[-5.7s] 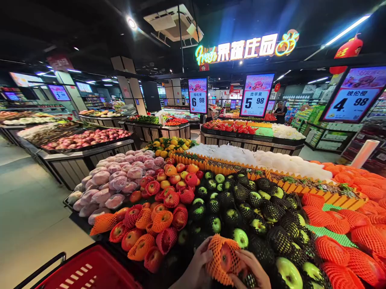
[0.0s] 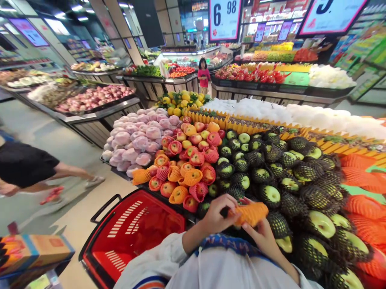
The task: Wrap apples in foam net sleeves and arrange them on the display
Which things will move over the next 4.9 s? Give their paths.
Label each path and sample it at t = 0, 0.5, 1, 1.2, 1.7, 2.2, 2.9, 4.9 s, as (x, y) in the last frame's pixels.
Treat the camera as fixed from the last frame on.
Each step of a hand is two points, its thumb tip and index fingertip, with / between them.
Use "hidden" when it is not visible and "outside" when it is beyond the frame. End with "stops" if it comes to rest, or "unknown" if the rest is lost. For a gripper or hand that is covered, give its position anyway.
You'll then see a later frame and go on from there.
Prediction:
orange foam net sleeve: (251, 214) (246, 213) (247, 211) (253, 216) (251, 218) (278, 210) (267, 204) (266, 205)
left hand: (237, 209)/(231, 210) (235, 208)/(239, 204) (234, 198)/(234, 200) (244, 219)/(243, 220) (249, 220)/(246, 211) (244, 192)/(244, 197) (169, 161)/(169, 159) (158, 172)/(155, 165)
right hand: (242, 220)/(243, 203) (250, 215)/(243, 213) (260, 219)/(247, 216) (266, 218)/(253, 208) (265, 222)/(254, 216) (267, 211)/(257, 201) (259, 206)/(256, 193) (256, 208)/(255, 194)

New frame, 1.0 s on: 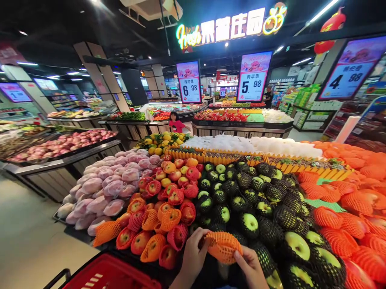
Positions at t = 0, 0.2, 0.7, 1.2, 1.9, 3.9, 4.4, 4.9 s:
orange foam net sleeve: (224, 246) (232, 251) (230, 255) (254, 237) (245, 234) stops
left hand: (211, 235)/(212, 237) (225, 258)/(225, 261) (230, 258)/(228, 248) (219, 224)/(222, 230) (144, 204)/(145, 202) (130, 221)/(127, 213) (126, 214)/(121, 215) unknown
right hand: (233, 252)/(224, 253) (241, 249)/(230, 242) (241, 255)/(233, 252) (245, 241)/(236, 233) (239, 238)/(234, 224) (237, 241)/(233, 225) stops

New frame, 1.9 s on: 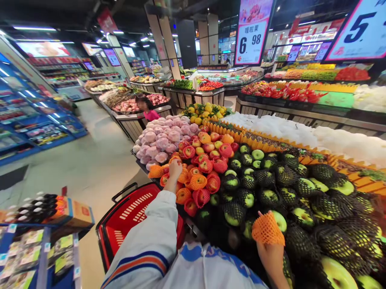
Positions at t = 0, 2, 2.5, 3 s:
left hand: (181, 163)/(181, 162) (170, 172)/(169, 165) (168, 165)/(165, 165) unknown

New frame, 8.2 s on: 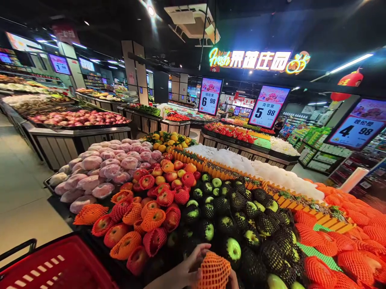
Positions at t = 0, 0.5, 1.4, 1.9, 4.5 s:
orange foam net sleeve: (213, 271) (194, 250) (101, 194) (107, 197) (106, 198)
red apple: (212, 274) (193, 251) (101, 194) (107, 197) (106, 197)
left hand: (199, 280)/(213, 250) (191, 268)/(195, 231) (101, 206)/(103, 190) (117, 201)/(102, 194) unknown

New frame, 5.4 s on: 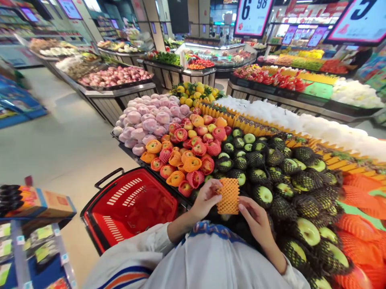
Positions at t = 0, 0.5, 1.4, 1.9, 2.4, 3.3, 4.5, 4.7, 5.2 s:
orange foam net sleeve: (228, 196) (233, 197) (231, 200) (233, 209) (247, 203) (244, 200) stops
left hand: (222, 196)/(218, 188) (229, 207)/(226, 201) (223, 197)/(221, 203) (233, 221)/(233, 224) (229, 207)/(231, 208) (181, 151)/(179, 149) (178, 151)/(177, 147) (182, 142)/(175, 132) (180, 133)/(170, 127)
right hand: (238, 205)/(234, 200) (232, 208)/(235, 208) (238, 202)/(241, 208) (232, 206)/(231, 213) (246, 202)/(241, 186) (236, 199)/(237, 190) stops

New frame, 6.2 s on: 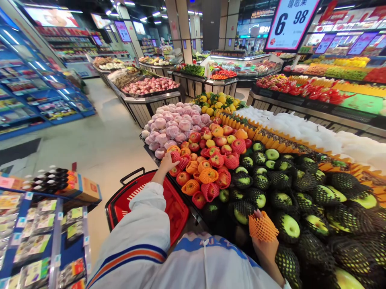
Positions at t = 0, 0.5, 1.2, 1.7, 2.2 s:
red apple in pink foam net: (174, 157) (175, 151) (179, 161) (192, 174) (191, 174)
left hand: (178, 161)/(172, 152) (182, 151)/(173, 145) (183, 163)/(176, 157) (196, 181)/(193, 168) (192, 169)/(191, 163)

